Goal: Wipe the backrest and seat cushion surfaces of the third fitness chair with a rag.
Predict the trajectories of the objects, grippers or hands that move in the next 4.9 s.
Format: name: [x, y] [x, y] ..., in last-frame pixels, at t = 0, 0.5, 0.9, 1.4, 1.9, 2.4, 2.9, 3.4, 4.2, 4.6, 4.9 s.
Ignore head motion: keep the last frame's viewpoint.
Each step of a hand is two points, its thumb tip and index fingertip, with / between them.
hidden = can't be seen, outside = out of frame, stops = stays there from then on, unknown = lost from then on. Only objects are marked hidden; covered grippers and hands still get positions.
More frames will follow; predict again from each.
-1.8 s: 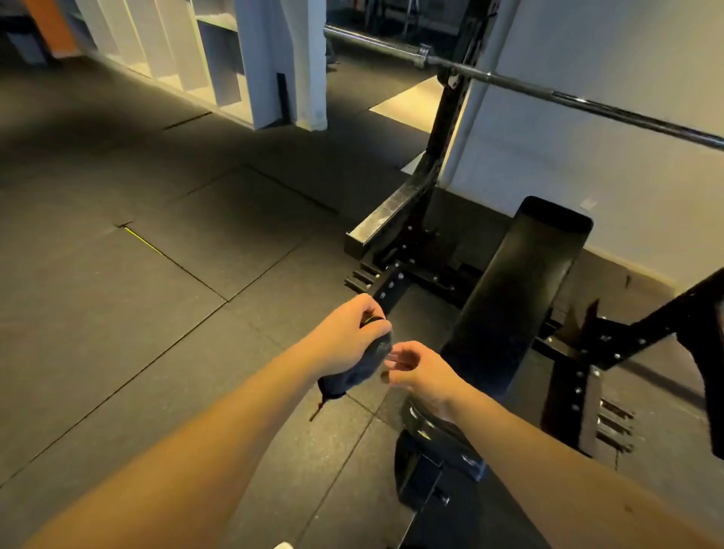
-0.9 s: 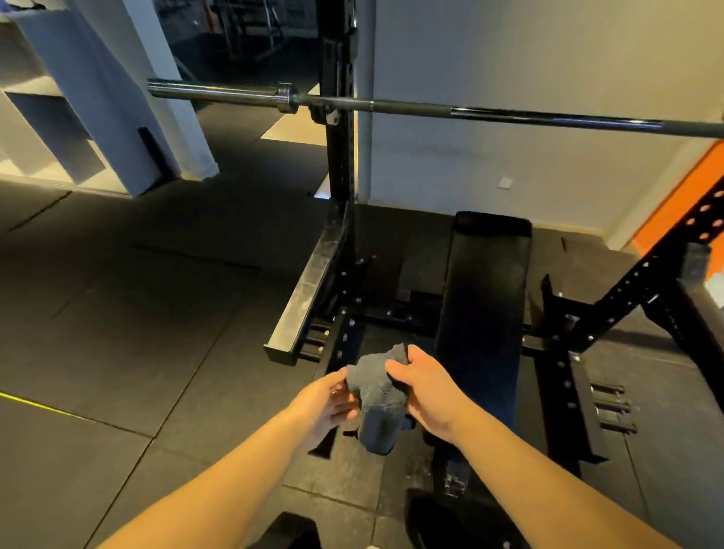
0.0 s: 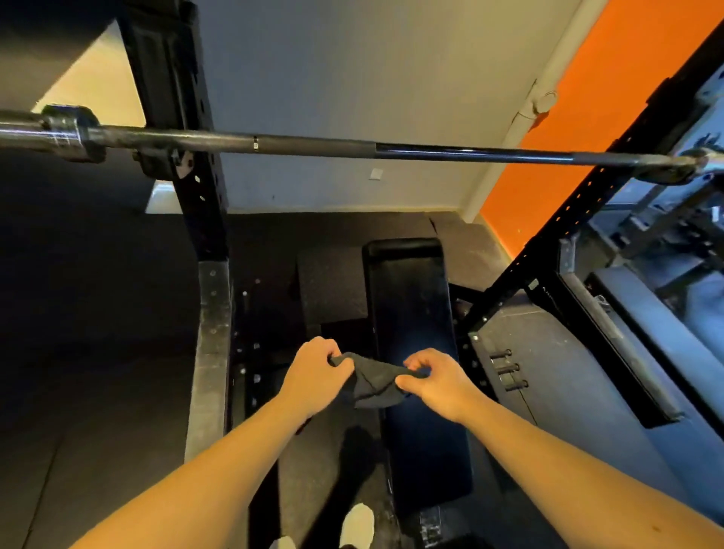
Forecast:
dark gray and green rag: [377, 380] [409, 307] [420, 281] [424, 228] [399, 236] [412, 233] [422, 232] [410, 232] [415, 231] [375, 233] [366, 237]
left hand: [348, 359]/[332, 373] [413, 297]/[408, 296] [419, 282]/[420, 285] [383, 233]/[379, 231] [375, 240]/[377, 235] [375, 240]/[373, 240] [374, 242]/[372, 241] [374, 241]/[372, 240] [373, 241]/[369, 240] [357, 252]/[359, 251] [354, 248]/[358, 247]
right hand: [398, 382]/[415, 384] [431, 292]/[420, 299] [423, 277]/[412, 281] [428, 228]/[425, 221] [396, 233]/[395, 231] [416, 233]/[414, 236] [423, 230]/[422, 234] [413, 232]/[413, 235] [417, 229]/[418, 234] [374, 232]/[377, 237] [369, 241]/[362, 234]

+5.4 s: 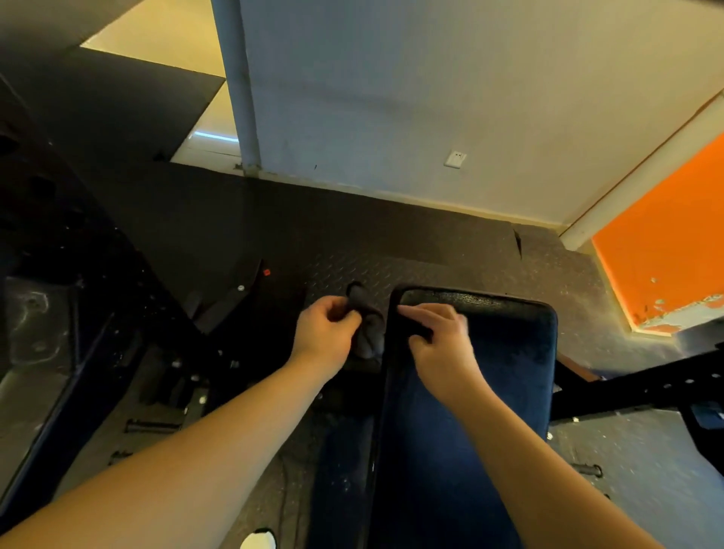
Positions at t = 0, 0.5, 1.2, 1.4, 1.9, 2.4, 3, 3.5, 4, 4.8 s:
dark gray and green rag: [366, 321] [393, 289] [385, 331] [370, 377] [353, 427] [351, 457] [360, 375] [369, 397] [373, 382] [372, 385]
left hand: [354, 310]/[356, 304] [384, 288]/[384, 280] [384, 319]/[391, 309] [369, 358]/[380, 348] [353, 424]/[352, 411] [342, 425]/[327, 411] [365, 362]/[365, 352] [377, 385]/[390, 373] [375, 365]/[391, 370] [379, 371]/[386, 363]
right hand: [412, 334]/[397, 304] [413, 348]/[418, 306] [412, 354]/[416, 310] [411, 362]/[411, 316] [361, 431]/[367, 422] [347, 462]/[348, 452] [392, 414]/[400, 381] [392, 416]/[395, 386] [392, 420]/[390, 392] [392, 417]/[388, 388]

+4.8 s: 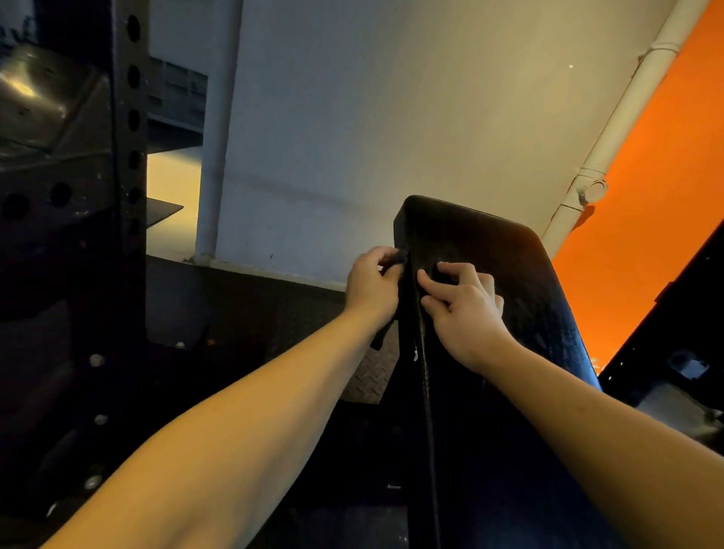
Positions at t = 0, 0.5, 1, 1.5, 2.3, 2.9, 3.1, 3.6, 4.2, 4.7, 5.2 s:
dark gray and green rag: [391, 292] [394, 346] [400, 369] [402, 395] [401, 355] [399, 367] [401, 437] [403, 406] [402, 410] [345, 466] [382, 436]
left hand: [400, 263]/[406, 254] [404, 305]/[418, 293] [406, 332]/[419, 319] [409, 354]/[418, 339] [410, 322]/[421, 313] [404, 342]/[411, 329] [404, 388]/[416, 376] [404, 377]/[408, 362] [407, 374]/[426, 370] [350, 412]/[350, 399] [382, 408]/[381, 400]
right hand: [426, 292]/[415, 268] [429, 315]/[418, 291] [433, 323]/[424, 294] [431, 326]/[423, 301] [432, 328]/[422, 303] [437, 356]/[423, 330] [437, 367]/[422, 338] [436, 366]/[420, 339] [432, 365]/[418, 339] [464, 396]/[451, 362] [460, 482]/[459, 443]

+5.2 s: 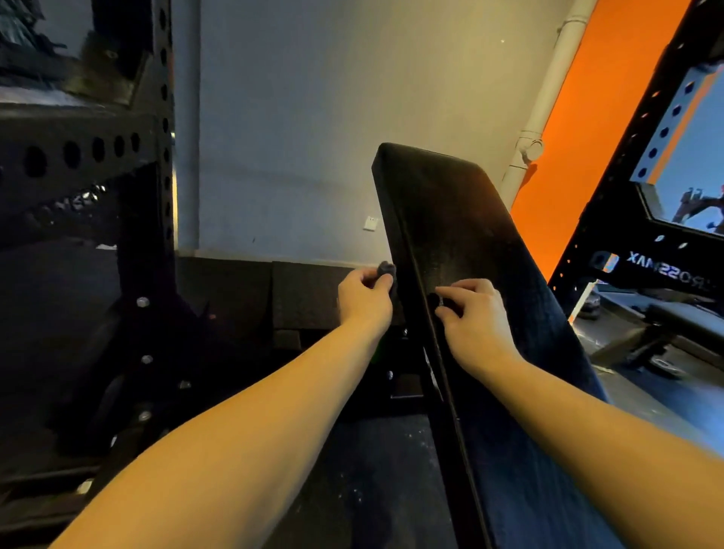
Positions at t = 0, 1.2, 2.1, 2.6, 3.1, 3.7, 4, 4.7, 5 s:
dark gray and green rag: [388, 293] [418, 383] [412, 320] [421, 382] [420, 382] [418, 366] [420, 371] [431, 414] [421, 379]
left hand: [385, 274]/[384, 271] [414, 350]/[416, 337] [409, 296]/[409, 291] [418, 339]/[420, 328] [420, 343]/[421, 334] [419, 335]/[428, 326] [419, 342]/[424, 331] [428, 374]/[435, 365] [420, 335]/[428, 336]
right hand: [442, 302]/[439, 284] [434, 310]/[430, 290] [430, 311]/[426, 291] [451, 332]/[442, 316] [456, 362]/[450, 342] [457, 362]/[449, 342] [455, 363]/[448, 343] [459, 369]/[451, 346] [470, 389]/[460, 367]

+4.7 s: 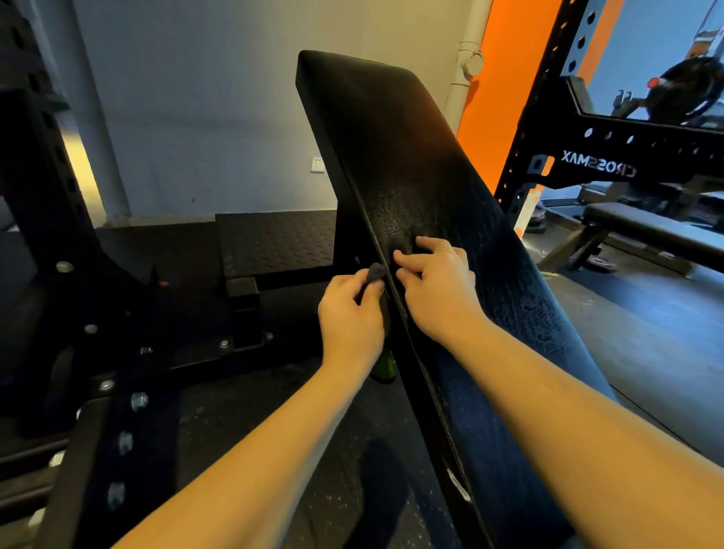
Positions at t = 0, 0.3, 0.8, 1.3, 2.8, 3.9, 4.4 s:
dark gray and green rag: [381, 315] [369, 286] [369, 290] [379, 311] [404, 391] [403, 365] [400, 355]
left hand: [374, 278]/[380, 270] [363, 244]/[370, 244] [367, 251]/[376, 253] [374, 263]/[384, 271] [404, 371]/[416, 359] [412, 355]/[404, 345] [409, 359]/[403, 340]
right hand: [401, 267]/[393, 249] [413, 283]/[403, 266] [410, 290]/[403, 272] [410, 291]/[402, 273] [440, 364]/[429, 335] [453, 400]/[449, 365] [494, 455]/[490, 428]

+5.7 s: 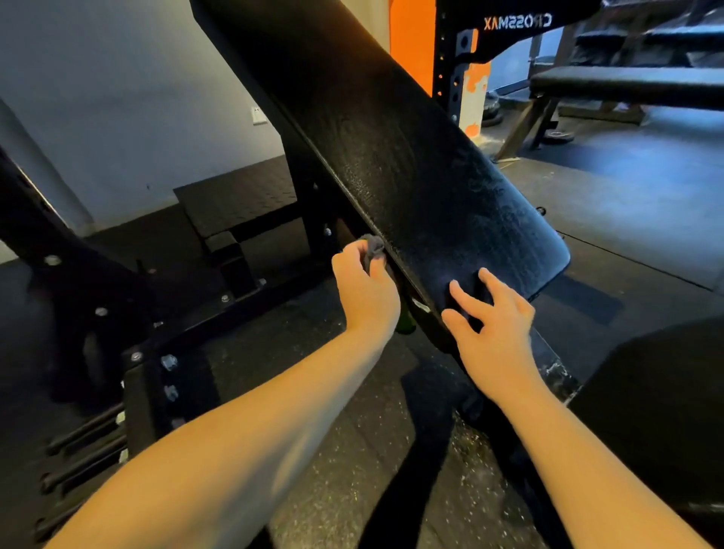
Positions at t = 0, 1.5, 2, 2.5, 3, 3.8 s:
dark gray and green rag: [382, 269] [438, 351] [432, 338] [414, 316] [418, 342] [432, 361]
left hand: [376, 253]/[377, 247] [428, 324]/[432, 315] [421, 307]/[420, 299] [407, 291]/[411, 290] [416, 312]/[432, 308] [428, 338]/[433, 357]
right hand: [449, 307]/[452, 279] [460, 318]/[463, 288] [460, 316]/[463, 286] [459, 320]/[462, 289] [448, 326]/[448, 288] [437, 334]/[440, 330]

